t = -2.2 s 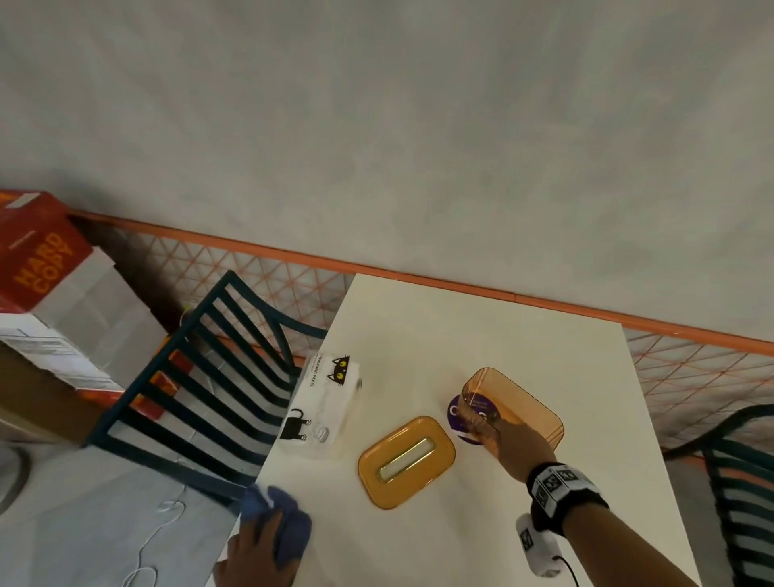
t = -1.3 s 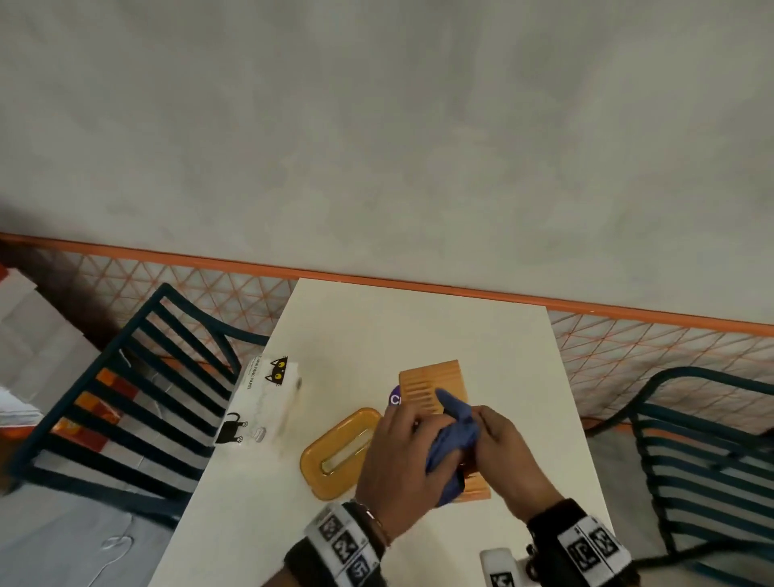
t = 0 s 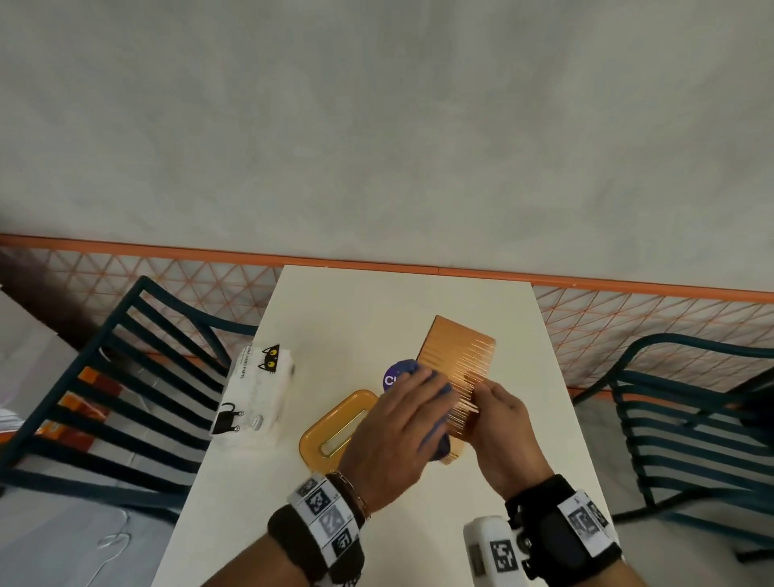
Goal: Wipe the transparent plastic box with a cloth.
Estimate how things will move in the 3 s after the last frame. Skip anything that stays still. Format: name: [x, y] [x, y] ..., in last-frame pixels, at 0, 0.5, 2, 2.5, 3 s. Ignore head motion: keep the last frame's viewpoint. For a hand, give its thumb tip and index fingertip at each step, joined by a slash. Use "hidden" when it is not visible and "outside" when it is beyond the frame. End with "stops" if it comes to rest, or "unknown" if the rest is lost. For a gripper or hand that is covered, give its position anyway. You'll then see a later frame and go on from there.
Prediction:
transparent orange plastic box: [453, 378] [426, 356] [387, 364] [391, 346] [395, 309]
blue cloth: [438, 430] [393, 357] [337, 421] [348, 404] [358, 392]
left hand: [441, 427]/[451, 392] [404, 375]/[396, 337] [332, 358]/[340, 333] [331, 339]/[357, 349] [371, 388]/[341, 368]
right hand: [478, 384]/[455, 378] [460, 349]/[429, 365] [400, 392]/[395, 375] [414, 356]/[410, 356] [395, 347]/[381, 336]

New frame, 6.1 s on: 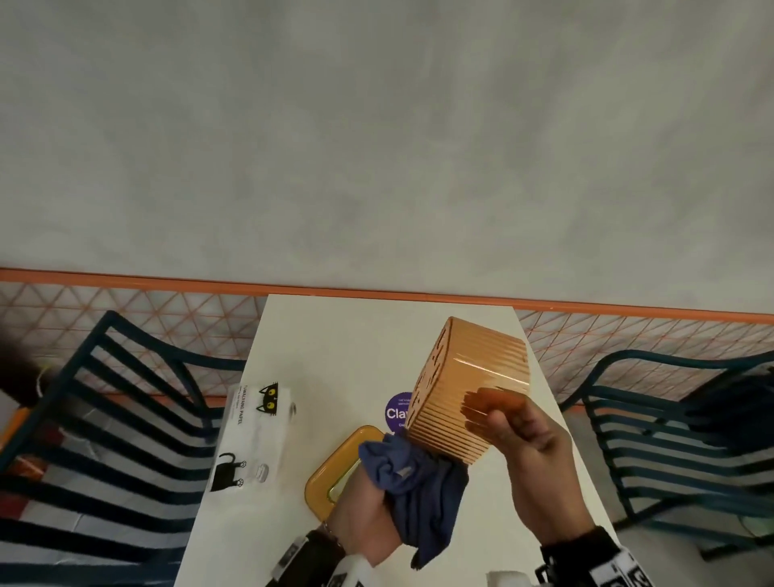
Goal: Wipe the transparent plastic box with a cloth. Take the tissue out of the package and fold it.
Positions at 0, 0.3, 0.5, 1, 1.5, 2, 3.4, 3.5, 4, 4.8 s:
transparent orange plastic box: [467, 387] [469, 409] [432, 453] [415, 490] [401, 521] [347, 569] [349, 509] stops
blue cloth: hidden [409, 445] [386, 393] [289, 502] [224, 584] stops
tissue package with cat print: [252, 438] [252, 438] [252, 438] [252, 438] [252, 438] [252, 438] [257, 431] [256, 428] [228, 431] [217, 440]
right hand: [492, 414]/[480, 399] [466, 457]/[436, 444] [448, 480]/[424, 481] [438, 514]/[418, 523] [386, 554]/[365, 560] [339, 565]/[338, 538] [352, 473]/[360, 466] [329, 470]/[335, 463] [270, 414]/[236, 367] [222, 390]/[222, 390]

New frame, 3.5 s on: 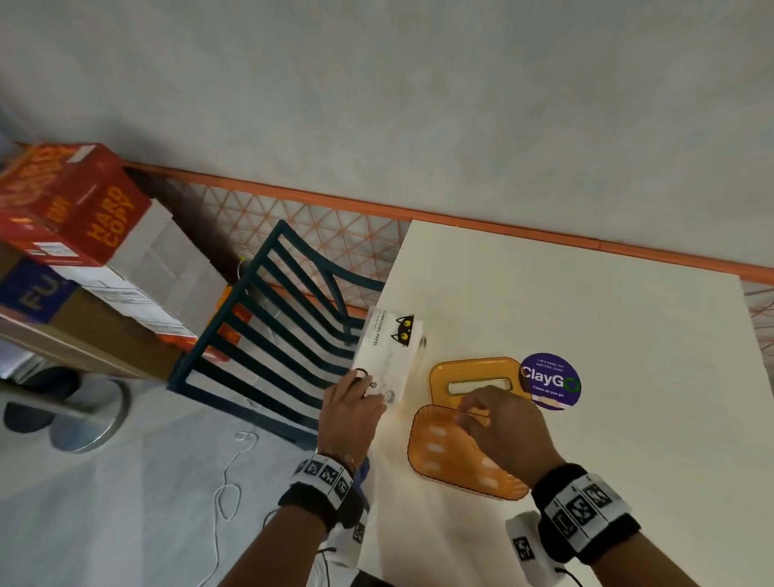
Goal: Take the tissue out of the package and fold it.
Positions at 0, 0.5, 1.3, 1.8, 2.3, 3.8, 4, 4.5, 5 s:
tissue package with cat print: [388, 353] [364, 350] [355, 354] [368, 361] [375, 354] [373, 356] [382, 350] stops
white tissue stack: hidden hidden hidden hidden hidden [369, 345] [356, 334] [368, 318] [373, 333]
left hand: [382, 424]/[383, 411] [327, 386]/[339, 386] [313, 370]/[331, 378] [330, 392]/[333, 394] [338, 363]/[332, 353] [360, 366]/[342, 333] [377, 354]/[365, 319] [381, 337]/[374, 316] [382, 351]/[377, 330]
right hand: [454, 417]/[461, 412] [402, 343]/[376, 291] [362, 309]/[363, 309] [370, 311]/[369, 306] [393, 307]/[395, 303] [388, 334]/[391, 318] [366, 332]/[366, 317] [364, 338]/[359, 305] [372, 351]/[367, 314]

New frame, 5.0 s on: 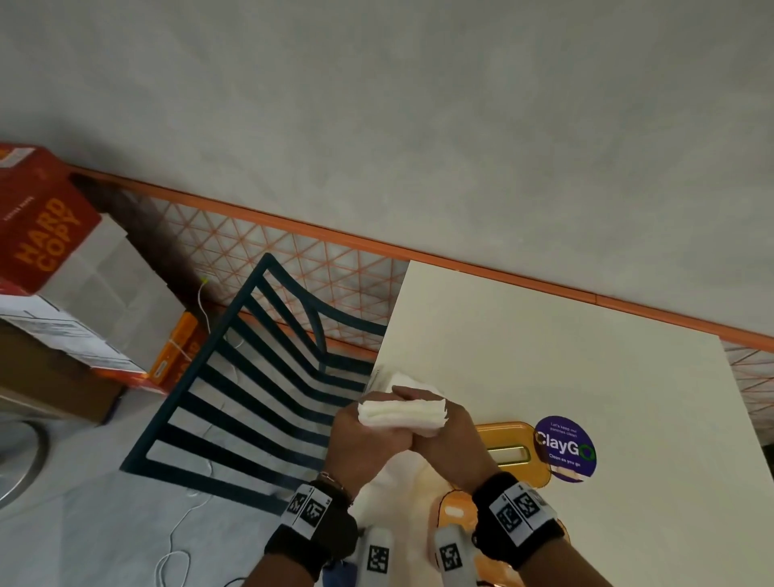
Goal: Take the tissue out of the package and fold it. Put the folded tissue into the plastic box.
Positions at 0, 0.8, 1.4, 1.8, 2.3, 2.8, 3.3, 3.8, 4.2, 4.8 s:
transparent orange plastic box: [484, 541] [484, 541] [484, 541] [484, 541] [484, 541] [484, 541] [484, 541] [498, 543] [500, 544] [493, 545]
white tissue stack: [403, 414] [405, 409] [505, 521] [527, 553] [526, 560] [528, 560] [518, 555] [464, 529] stops
left hand: [410, 434]/[401, 406] [395, 408]/[384, 383] [460, 498]/[451, 485] [468, 528]/[455, 520] [462, 530]/[451, 503] [472, 529]/[463, 484] [469, 556]/[489, 528] [407, 450]/[373, 409] [403, 447]/[376, 410] [410, 431]/[404, 414]
right hand: [399, 434]/[395, 391] [415, 436]/[414, 418] [531, 528]/[521, 512] [540, 543]/[552, 548] [543, 543]/[543, 526] [538, 540]/[537, 525] [524, 554]/[520, 530] [558, 515]/[563, 505] [568, 527]/[561, 522] [531, 507]/[550, 490]

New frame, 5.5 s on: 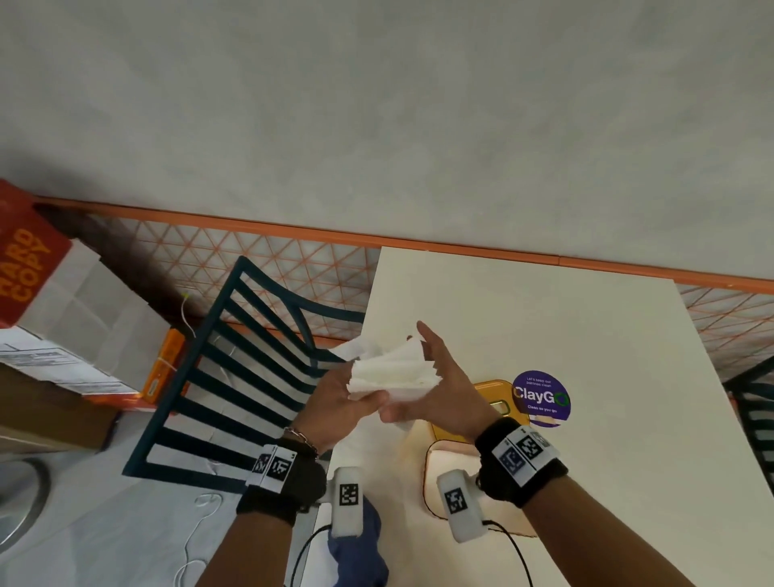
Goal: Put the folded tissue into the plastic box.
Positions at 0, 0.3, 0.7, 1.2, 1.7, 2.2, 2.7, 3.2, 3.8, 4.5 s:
white tissue stack: [392, 373] [399, 397] [397, 382] [391, 380] [378, 388] [375, 376] [388, 394] [388, 391] [395, 389] [455, 479]
left hand: [385, 395]/[388, 366] [388, 406]/[399, 387] [407, 395]/[398, 367] [401, 387]/[388, 356] [366, 387]/[359, 356] [387, 397]/[362, 367] [397, 404]/[384, 392] [393, 403]/[386, 384] [371, 384]/[360, 362] [452, 474]/[433, 437]
right hand: [389, 418]/[417, 328] [395, 420]/[398, 370] [402, 394]/[399, 375] [392, 389]/[398, 377] [401, 369]/[391, 378] [391, 391]/[399, 387] [398, 399]/[384, 387] [401, 394]/[392, 374] [421, 390]/[422, 381] [511, 489]/[518, 489]

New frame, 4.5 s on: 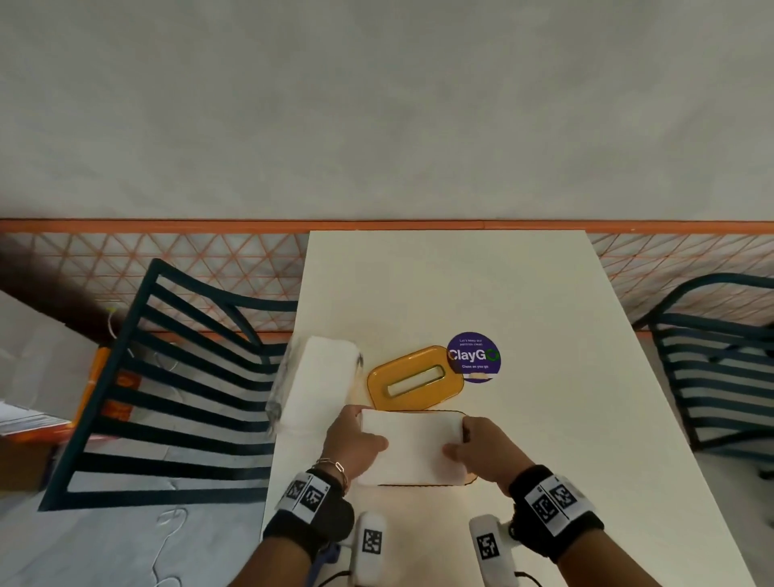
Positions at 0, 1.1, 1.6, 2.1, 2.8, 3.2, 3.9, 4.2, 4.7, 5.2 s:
white tissue stack: hidden hidden [326, 379] [328, 378] [329, 373] [322, 378] [302, 352] [303, 361] [297, 346] [311, 364]
left hand: [387, 442]/[369, 411] [423, 466]/[412, 448] [328, 399]/[291, 372] [324, 400]/[297, 389] [333, 374]/[319, 379] [321, 379]/[315, 364] [294, 375]/[300, 344] [297, 365]/[295, 346] [300, 368]/[281, 335] [313, 380]/[303, 363]
right hand: [442, 445]/[450, 444] [477, 436]/[472, 419] [471, 440]/[472, 429] [471, 439]/[473, 428] [466, 437]/[473, 423] [353, 414]/[372, 354] [301, 393]/[296, 332] [304, 369]/[305, 343] [302, 352]/[292, 340] [309, 379]/[301, 365]

